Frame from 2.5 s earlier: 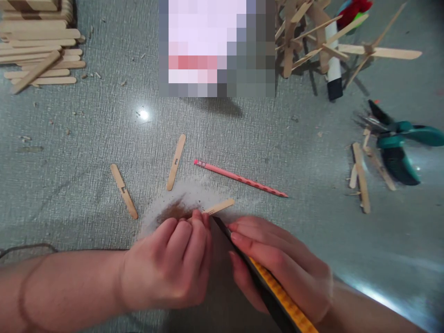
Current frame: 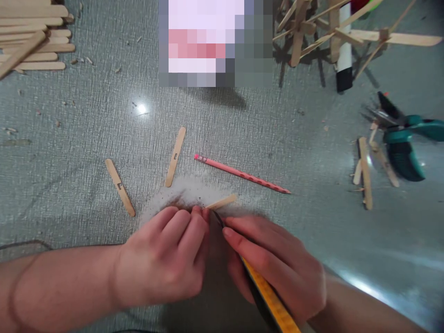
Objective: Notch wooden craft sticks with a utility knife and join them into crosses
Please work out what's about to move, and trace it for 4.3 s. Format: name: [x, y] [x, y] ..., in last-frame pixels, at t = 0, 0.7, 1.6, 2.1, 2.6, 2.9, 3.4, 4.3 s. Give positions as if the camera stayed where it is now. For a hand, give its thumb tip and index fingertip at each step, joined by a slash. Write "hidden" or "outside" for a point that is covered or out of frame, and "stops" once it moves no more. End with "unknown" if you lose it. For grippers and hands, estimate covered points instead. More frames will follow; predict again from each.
yellow and black utility knife: [261, 289] [259, 288] [266, 299] [272, 288] [278, 291] [278, 290] [288, 294] [285, 295]
wooden craft stick: [209, 208] [209, 209] [208, 208] [209, 208] [220, 200] [209, 212] stops
left hand: [206, 229]/[208, 217] [211, 235]/[207, 233] [213, 234]/[209, 225] [210, 232]/[211, 218] [211, 214]/[210, 208] [203, 219]/[229, 201] stops
right hand: [232, 249]/[221, 240] [236, 247]/[225, 238] [240, 251]/[228, 246] [240, 240]/[230, 236] [235, 242]/[229, 235] [236, 241]/[224, 237] [238, 239]/[223, 236] [236, 241]/[218, 237]

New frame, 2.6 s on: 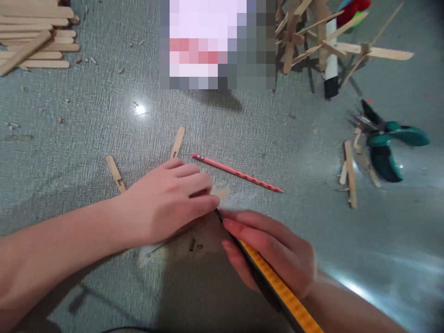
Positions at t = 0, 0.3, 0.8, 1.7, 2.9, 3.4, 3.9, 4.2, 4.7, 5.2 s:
yellow and black utility knife: [269, 279] [269, 278] [278, 282] [275, 282] [259, 282] [262, 281] [273, 284] [270, 282] [264, 282] [261, 280]
wooden craft stick: [216, 197] [206, 208] stops
left hand: [208, 210]/[207, 205] [200, 215]/[226, 198] [200, 220]/[227, 196] stops
right hand: [230, 236]/[224, 229] [232, 235]/[220, 231] [233, 233]/[220, 230] [231, 235]/[214, 231] [223, 234]/[208, 236] [227, 242]/[215, 238] [231, 239]/[215, 233] [229, 236]/[213, 231] [226, 237]/[212, 230] [228, 239]/[217, 235]

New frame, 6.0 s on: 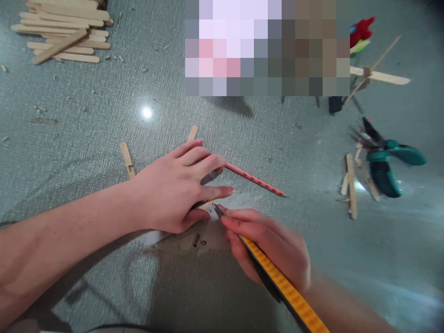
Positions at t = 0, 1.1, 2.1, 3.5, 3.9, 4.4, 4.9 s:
yellow and black utility knife: [271, 273] [279, 282] [282, 266] [270, 259] [275, 261] [269, 265] [272, 260]
wooden craft stick: [209, 203] [207, 203] [209, 194] [215, 187] stops
left hand: [205, 214]/[232, 193] [207, 213]/[231, 192] [208, 216]/[209, 206] [210, 200]/[204, 206] [209, 199]/[202, 207] [209, 197]/[199, 213] [212, 196]/[202, 209]
right hand: [233, 227]/[221, 230] [241, 237]/[228, 233] [239, 224]/[234, 212] [231, 221]/[228, 211] [233, 218]/[230, 207] [231, 222]/[228, 212] [234, 219]/[230, 209]

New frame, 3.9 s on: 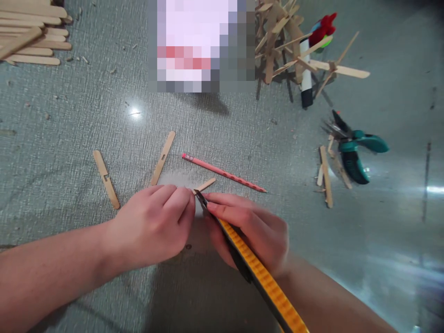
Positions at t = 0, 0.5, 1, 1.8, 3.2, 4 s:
yellow and black utility knife: [251, 264] [246, 269] [248, 263] [256, 261] [257, 256] [280, 251]
left hand: [188, 205]/[183, 213] [188, 203]/[180, 219] [190, 201]/[183, 214] [189, 201]/[188, 197] [188, 201]/[183, 201] [189, 192]/[184, 192]
right hand: [214, 221]/[207, 212] [212, 226]/[206, 217] [215, 222]/[207, 214] [221, 225]/[217, 213] [212, 213]/[206, 205] [223, 216]/[229, 197]

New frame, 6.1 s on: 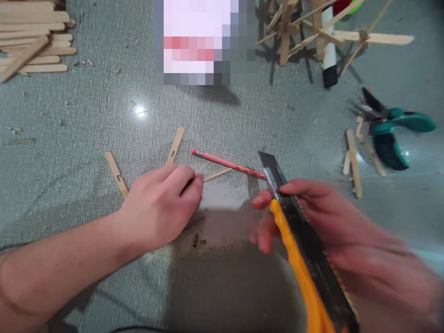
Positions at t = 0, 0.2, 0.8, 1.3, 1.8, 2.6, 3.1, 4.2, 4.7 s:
yellow and black utility knife: [305, 250] [270, 237] [238, 214] [231, 212] [230, 211] [228, 211] [227, 209] [222, 206] [247, 214]
left hand: [195, 187]/[194, 188] [195, 188]/[198, 184] [195, 189]/[195, 186] [194, 186]/[193, 187] [193, 186]/[192, 189] [192, 184]/[190, 192] [195, 180]/[191, 193] [191, 181]/[189, 196] [197, 180]/[191, 193]
right hand: [284, 215]/[270, 195] [270, 225]/[256, 207] [235, 217]/[226, 180] [231, 217]/[222, 181] [228, 216]/[221, 180] [234, 219]/[221, 181] [235, 216]/[221, 178] [231, 211]/[219, 174] [246, 222]/[239, 180]

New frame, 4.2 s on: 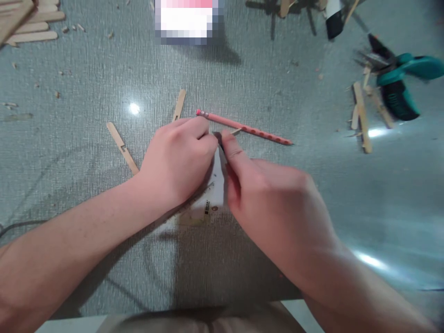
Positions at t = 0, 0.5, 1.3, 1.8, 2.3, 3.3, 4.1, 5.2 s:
yellow and black utility knife: [230, 168] [258, 166] [238, 170] [239, 169] [237, 170] [238, 169] [238, 169] [233, 165]
left hand: [197, 144]/[196, 163] [203, 142]/[197, 161] [207, 145]/[204, 155] [211, 144]/[211, 151] [211, 144]/[208, 154] stops
right hand: [241, 171]/[224, 136] [259, 175]/[247, 133] [247, 179]/[233, 141] [248, 179]/[234, 140] [248, 180]/[234, 143] [248, 179]/[233, 142] [248, 179]/[235, 144] [244, 176]/[232, 139]

